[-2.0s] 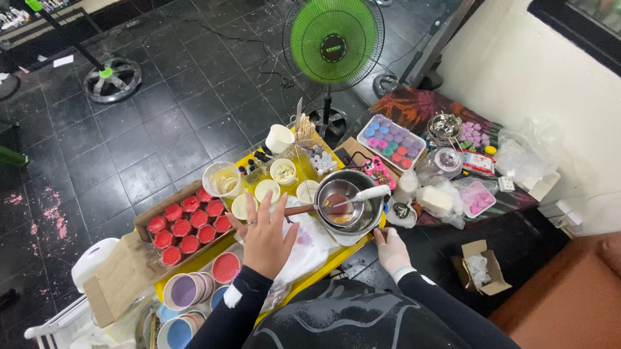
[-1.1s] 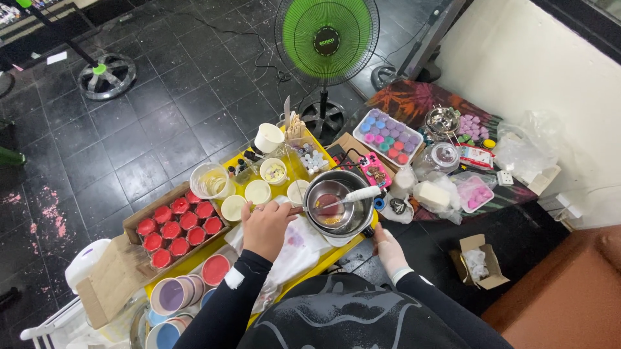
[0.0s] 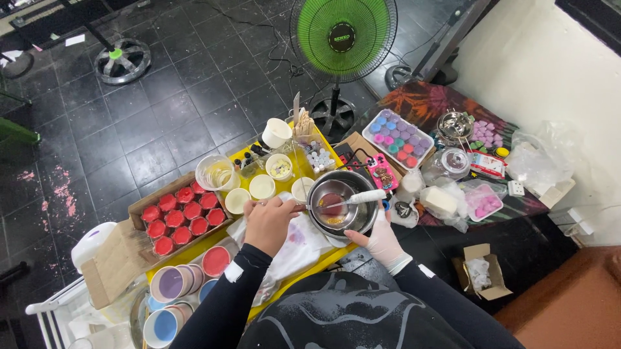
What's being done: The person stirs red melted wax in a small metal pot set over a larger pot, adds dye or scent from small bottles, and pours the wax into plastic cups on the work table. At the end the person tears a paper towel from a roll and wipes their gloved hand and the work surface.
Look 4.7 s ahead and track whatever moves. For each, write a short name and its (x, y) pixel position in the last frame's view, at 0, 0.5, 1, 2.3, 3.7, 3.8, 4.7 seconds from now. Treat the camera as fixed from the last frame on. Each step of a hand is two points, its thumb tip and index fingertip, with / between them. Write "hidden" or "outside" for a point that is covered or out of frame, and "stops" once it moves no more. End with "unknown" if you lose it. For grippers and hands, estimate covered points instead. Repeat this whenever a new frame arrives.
small metal pot with wooden handle: (333, 204) (332, 204) (332, 204) (333, 195) (277, 224) stops
white-handled metal stirring spoon: (358, 199) (358, 199) (358, 199) (357, 176) (285, 201) (286, 201) (288, 204)
left hand: (296, 214)/(293, 210) (293, 213)/(290, 211) (295, 214)/(290, 215) (293, 208)/(289, 206) (250, 256)/(245, 252) (252, 256)/(247, 250) (256, 256)/(251, 252)
right hand: (345, 234)/(368, 192) (344, 236)/(370, 194) (346, 235)/(368, 193) (353, 236)/(381, 185) (367, 235)/(379, 235) (374, 232)/(384, 232) (321, 222)/(320, 193)

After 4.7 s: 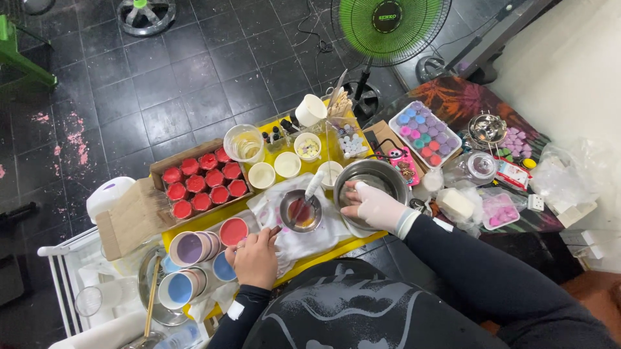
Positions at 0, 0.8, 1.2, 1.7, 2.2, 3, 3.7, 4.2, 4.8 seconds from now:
left hand: (272, 237)/(268, 231) (323, 227)/(315, 202) (348, 233)/(326, 193) (355, 228)/(341, 198) (356, 225)/(340, 206) (343, 209)/(334, 190) (342, 203)/(333, 190) (341, 202)/(333, 187) (333, 204)/(319, 191)
right hand: (344, 213)/(345, 183) (337, 212)/(336, 194) (334, 212)/(338, 184) (337, 211)/(339, 188) (337, 209)/(337, 190) (389, 179)/(376, 158) (382, 170)/(371, 154) (384, 168)/(371, 152) (386, 169)/(375, 157)

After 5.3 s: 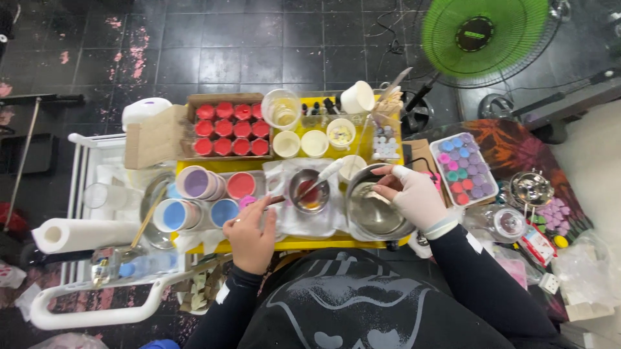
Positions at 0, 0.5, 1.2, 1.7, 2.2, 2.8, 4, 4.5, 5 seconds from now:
white-handled metal stirring spoon: (326, 174) (326, 174) (315, 176) (335, 178) (357, 180) (435, 209) hidden (377, 161) (361, 170)
left hand: (273, 212)/(268, 197) (244, 247)/(244, 240) (246, 237)/(248, 227) (264, 202)/(271, 190) (272, 204)/(268, 188) (339, 192)/(340, 175) (350, 189)/(353, 173) stops
right hand: (374, 193)/(374, 176) (274, 247)/(257, 244) (284, 205)/(280, 200) (316, 170)/(316, 170) (363, 189)/(351, 179) (442, 212)/(448, 213) (398, 163)/(404, 165) (386, 161)/(389, 163) (374, 164)/(376, 166)

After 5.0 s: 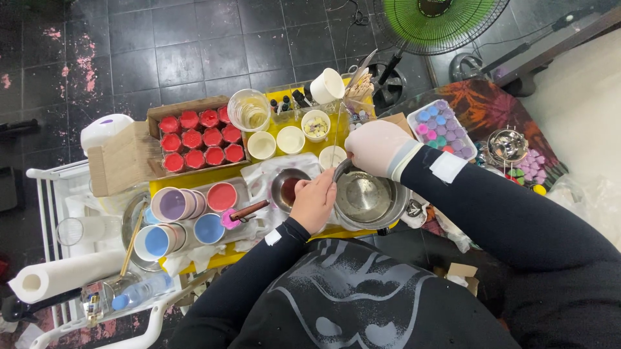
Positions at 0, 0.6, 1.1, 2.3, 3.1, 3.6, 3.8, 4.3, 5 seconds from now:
white-handled metal stirring spoon: (344, 163) (340, 170) (338, 173) (366, 155) (323, 168) (322, 170) (325, 174) (353, 170) (370, 167)
left hand: (334, 187)/(336, 171) (333, 187)/(336, 171) (334, 187)/(336, 172) (333, 188)/(336, 171) (293, 191)/(293, 186) (293, 197)/(293, 194) (295, 199)/(293, 196) (298, 200)/(293, 197) (302, 204)/(297, 201)
right hand: (355, 158)/(358, 159) (347, 165)/(346, 162) (345, 170)/(347, 167) (366, 160)/(371, 150) (314, 182)/(320, 168) (314, 190)/(320, 177) (316, 191)/(323, 180) (343, 183)/(354, 172) (370, 171)/(377, 159)

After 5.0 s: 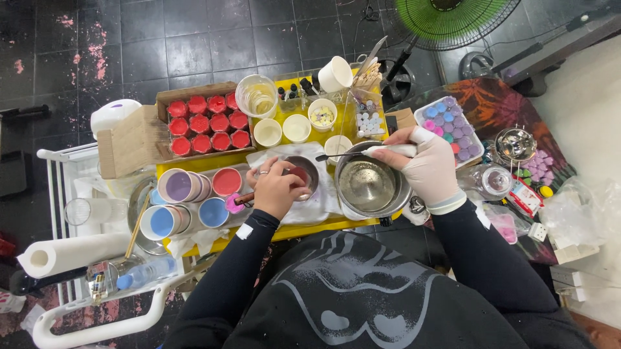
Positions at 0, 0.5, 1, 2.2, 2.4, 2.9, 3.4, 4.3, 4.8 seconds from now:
white-handled metal stirring spoon: (376, 151) (418, 144) (406, 152) (400, 159) (400, 159) (406, 155) (372, 139) (368, 144) (363, 155)
left hand: (306, 190)/(301, 187) (303, 181)/(301, 179) (303, 183)/(302, 177) (296, 206)/(281, 162) (288, 207)/(277, 161) (302, 189)/(280, 155) (336, 184)/(332, 162) (338, 185)/(340, 161) (339, 185)/(341, 162)
right hand: (376, 155)/(384, 144) (436, 142)/(445, 128) (408, 150)/(414, 140) (406, 154)/(409, 145) (406, 154)/(409, 146) (415, 149)/(418, 143) (361, 138)/(371, 131) (358, 143)/(364, 138) (352, 156)/(356, 150)

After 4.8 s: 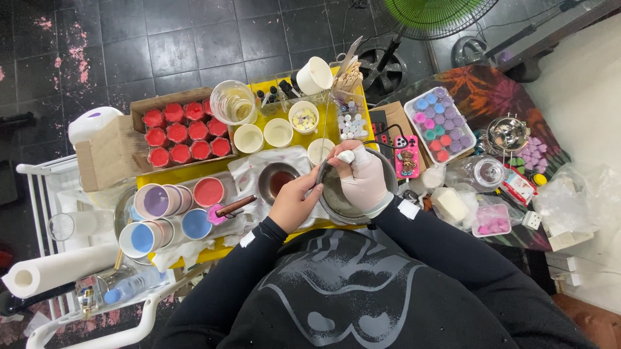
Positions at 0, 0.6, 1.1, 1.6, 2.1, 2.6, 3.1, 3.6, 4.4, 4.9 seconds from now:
white-handled metal stirring spoon: (343, 158) (341, 158) (338, 154) (336, 154) (332, 159) (328, 165) (326, 166) (340, 159) (346, 160) (353, 164)
left hand: (322, 188)/(324, 165) (322, 188)/(323, 163) (322, 189)/(325, 164) (321, 188)/(325, 165) (321, 188)/(322, 167) (320, 185)/(324, 174) (320, 185)/(325, 178) (321, 187)/(322, 162) stops
right hand: (331, 160)/(336, 154) (329, 161)/(334, 154) (329, 154)/(335, 149) (326, 155)/(331, 151) (323, 162)/(326, 156) (319, 170)/(320, 161) (318, 174)/(318, 165) (330, 167)/(331, 156) (333, 164)/(339, 156) (339, 163)/(346, 157)

